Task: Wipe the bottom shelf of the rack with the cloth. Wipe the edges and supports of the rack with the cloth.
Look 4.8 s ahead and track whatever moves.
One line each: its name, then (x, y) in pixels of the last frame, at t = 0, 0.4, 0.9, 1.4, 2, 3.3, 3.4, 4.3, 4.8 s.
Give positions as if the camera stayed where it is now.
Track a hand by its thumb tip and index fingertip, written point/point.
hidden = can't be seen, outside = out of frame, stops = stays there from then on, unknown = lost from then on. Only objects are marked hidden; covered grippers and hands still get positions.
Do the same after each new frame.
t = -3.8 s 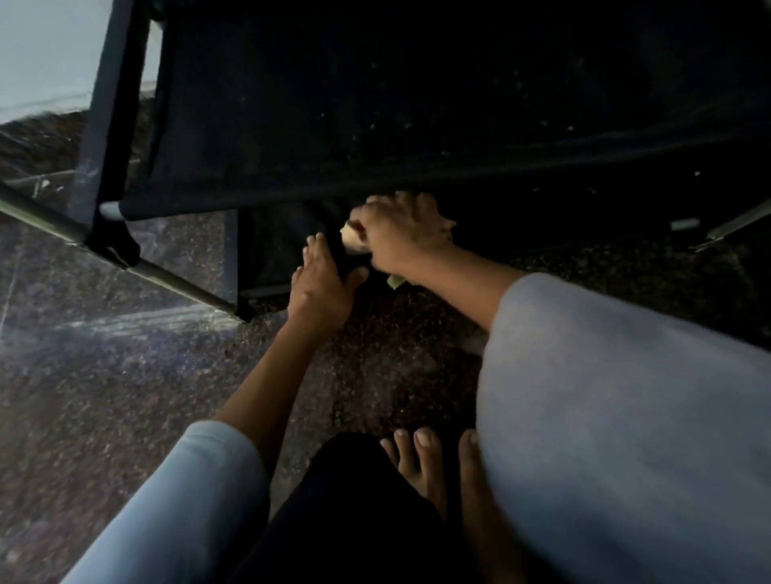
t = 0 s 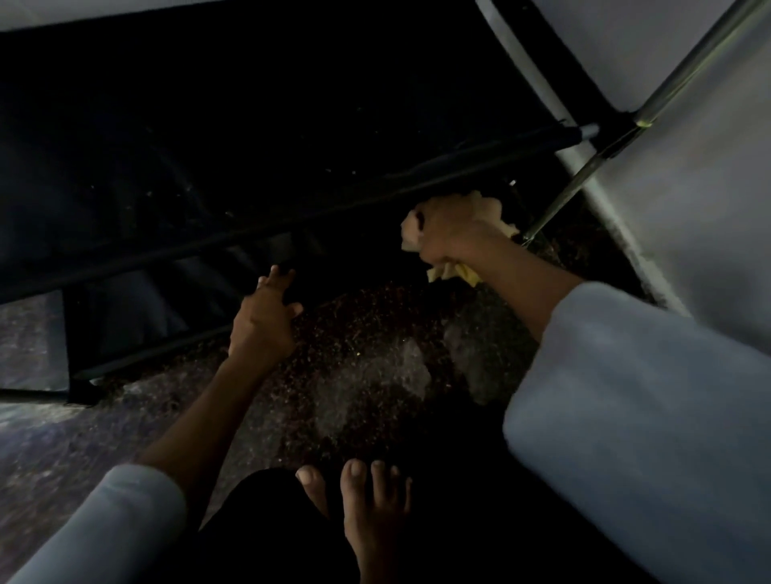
yellow cloth: (458, 237) (358, 250) (414, 252) (319, 351) outside hidden hidden hidden hidden
left hand: (288, 304)/(282, 260) (294, 303)/(272, 273) (295, 302)/(275, 256) (175, 396)/(149, 333) unknown
right hand: (418, 233)/(430, 223) (319, 240)/(329, 227) (386, 253)/(378, 231) (308, 358)/(295, 303) outside unknown

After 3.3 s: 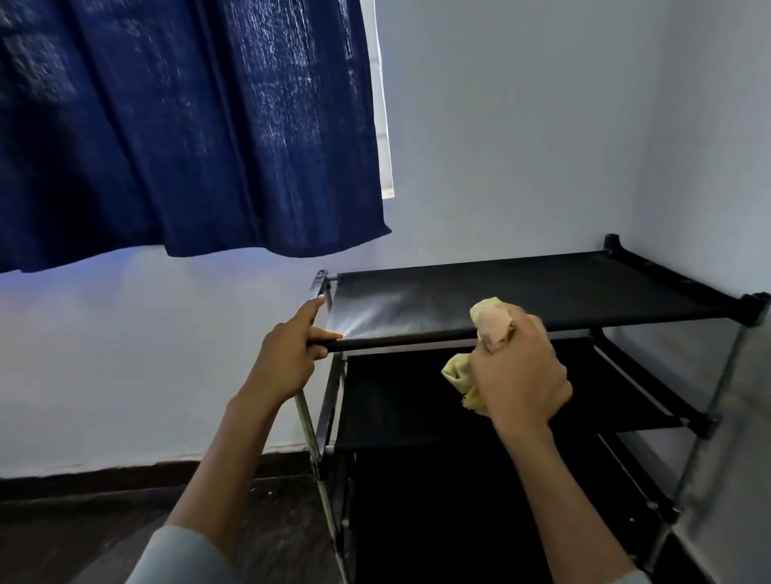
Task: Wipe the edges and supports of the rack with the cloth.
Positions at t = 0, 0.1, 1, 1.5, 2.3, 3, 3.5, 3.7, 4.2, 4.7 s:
yellow cloth: (484, 353) (462, 355) (480, 363) (415, 371) (364, 372) (590, 349) (438, 370) (585, 350) (529, 359) (654, 344)
left hand: (322, 344)/(324, 294) (323, 343)/(319, 291) (324, 346)/(327, 300) (321, 350)/(328, 309) (318, 349)/(322, 307) (324, 347)/(325, 309) (323, 352)/(343, 335) (322, 350)/(343, 335) (511, 328)/(516, 320) (519, 322)/(518, 318)
right hand: (488, 338)/(497, 310) (469, 338)/(478, 315) (476, 340)/(485, 317) (416, 360)/(410, 329) (353, 354)/(371, 332) (574, 319)/(593, 314) (432, 354)/(436, 328) (573, 321)/(584, 306) (520, 333)/(537, 319) (653, 313)/(667, 312)

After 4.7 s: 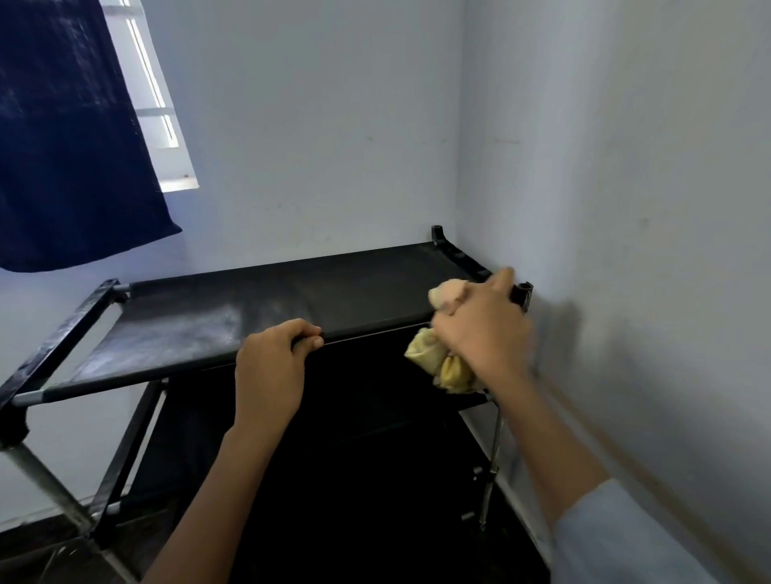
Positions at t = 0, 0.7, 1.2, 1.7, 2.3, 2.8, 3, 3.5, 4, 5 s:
yellow cloth: (445, 340) (463, 338) (475, 331) (316, 380) (291, 485) (224, 489) (279, 474) (188, 507) (364, 454) (405, 442)
left hand: (316, 332)/(318, 327) (315, 333)/(316, 326) (290, 339)/(311, 323) (265, 369)/(313, 315) (72, 543)/(107, 491) (122, 510)/(145, 481) (109, 509)/(144, 480) (125, 504)/(147, 486) (144, 505)/(146, 487) (144, 499)/(142, 490)
right hand: (442, 310)/(455, 308) (462, 311)/(469, 307) (471, 301)/(489, 305) (308, 356)/(319, 333) (283, 485)/(263, 443) (225, 511)/(190, 484) (269, 499)/(245, 470) (180, 510)/(160, 497) (356, 477)/(332, 444) (389, 449)/(370, 424)

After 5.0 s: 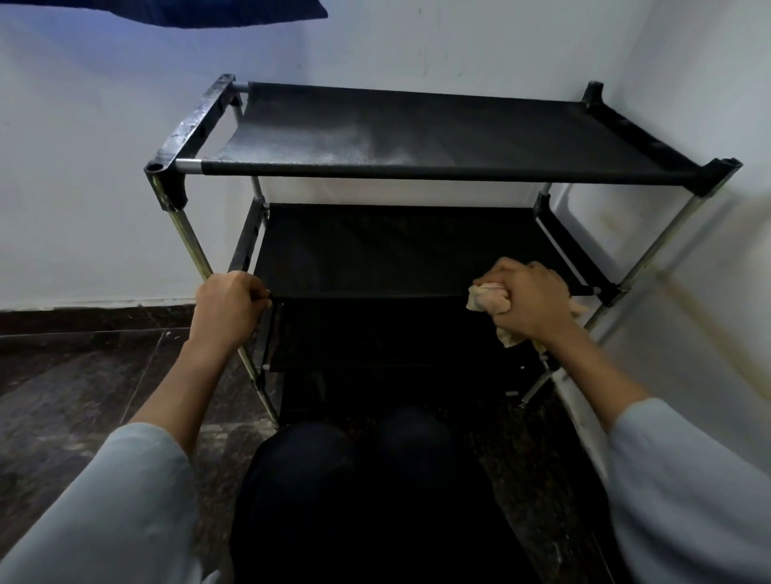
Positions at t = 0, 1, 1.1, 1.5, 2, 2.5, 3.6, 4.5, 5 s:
yellow cloth: (506, 309) (548, 316) (543, 326) (440, 320) (470, 320) (514, 323) (539, 330) (504, 328) (527, 322)
left hand: (267, 297)/(264, 290) (281, 310)/(267, 301) (313, 332)/(277, 307) (417, 308)/(426, 283) (410, 296)/(421, 285) (409, 299)/(421, 287) (409, 298)/(421, 286) (439, 295)/(452, 286) (420, 302)/(429, 287)
right hand: (488, 312)/(472, 286) (534, 317)/(527, 285) (526, 311)/(539, 292) (430, 312)/(451, 288) (459, 313)/(489, 301) (513, 307)/(531, 303) (537, 307)/(551, 309) (492, 307)/(516, 291) (526, 300)/(549, 299)

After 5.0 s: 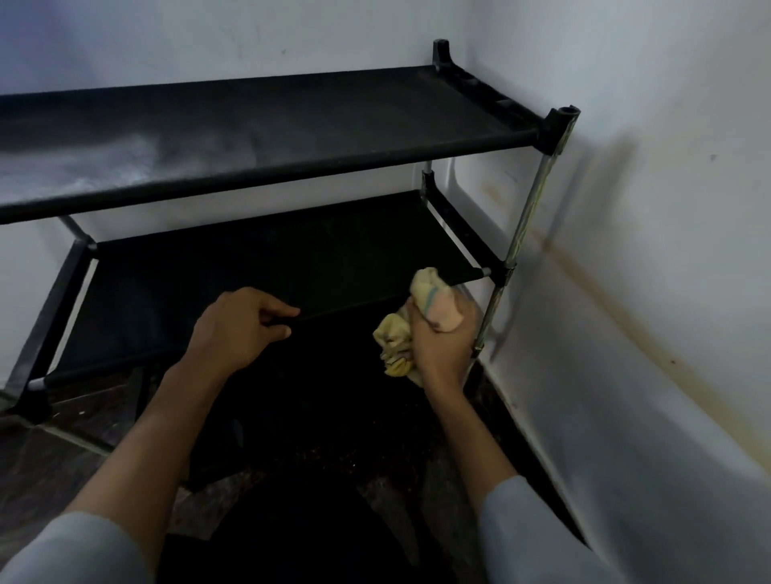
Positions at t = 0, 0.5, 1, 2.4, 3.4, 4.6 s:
yellow cloth: (416, 325) (458, 309) (309, 362) (249, 424) (326, 423) (227, 449)
left hand: (290, 329)/(300, 309) (291, 319)/(304, 303) (286, 325)/(295, 311) (149, 448)/(165, 415) (145, 454)/(164, 423) (199, 444)/(178, 434)
right hand: (408, 301)/(435, 294) (443, 290)/(465, 284) (295, 348)/(321, 322) (230, 442)/(227, 430) (317, 416)/(310, 389) (215, 445)/(215, 420)

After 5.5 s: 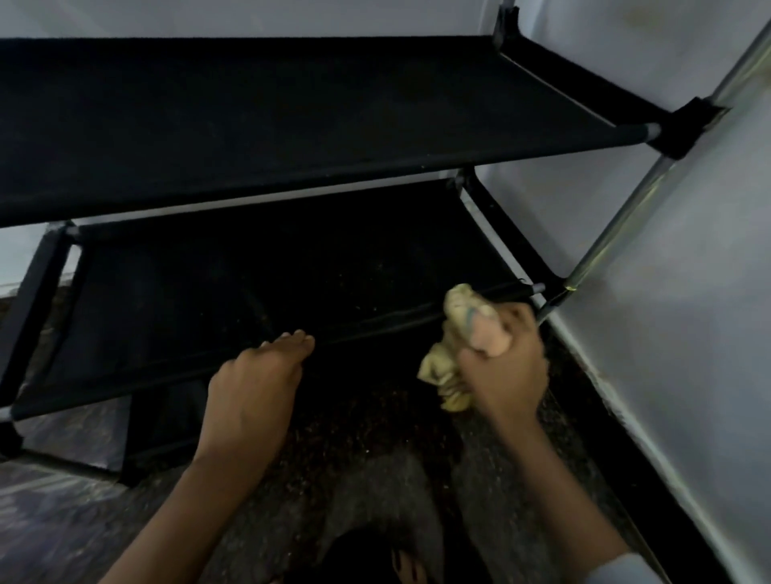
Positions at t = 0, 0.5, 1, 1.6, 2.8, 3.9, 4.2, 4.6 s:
yellow cloth: (464, 347) (416, 361) (458, 351) (337, 417) (299, 420) (193, 442) (296, 422) (377, 418)
left hand: (292, 359)/(314, 325) (292, 363)/(307, 336) (296, 361)/(312, 339) (291, 363)/(310, 333) (116, 492)/(132, 453) (133, 470)/(118, 433) (112, 470)/(150, 430) (147, 467)/(159, 454)
right hand: (454, 337)/(476, 312) (406, 350)/(422, 324) (462, 320)/(474, 322) (328, 380)/(343, 365) (281, 455)/(261, 449) (143, 481)/(146, 468) (286, 443)/(257, 436) (358, 428)/(353, 399)

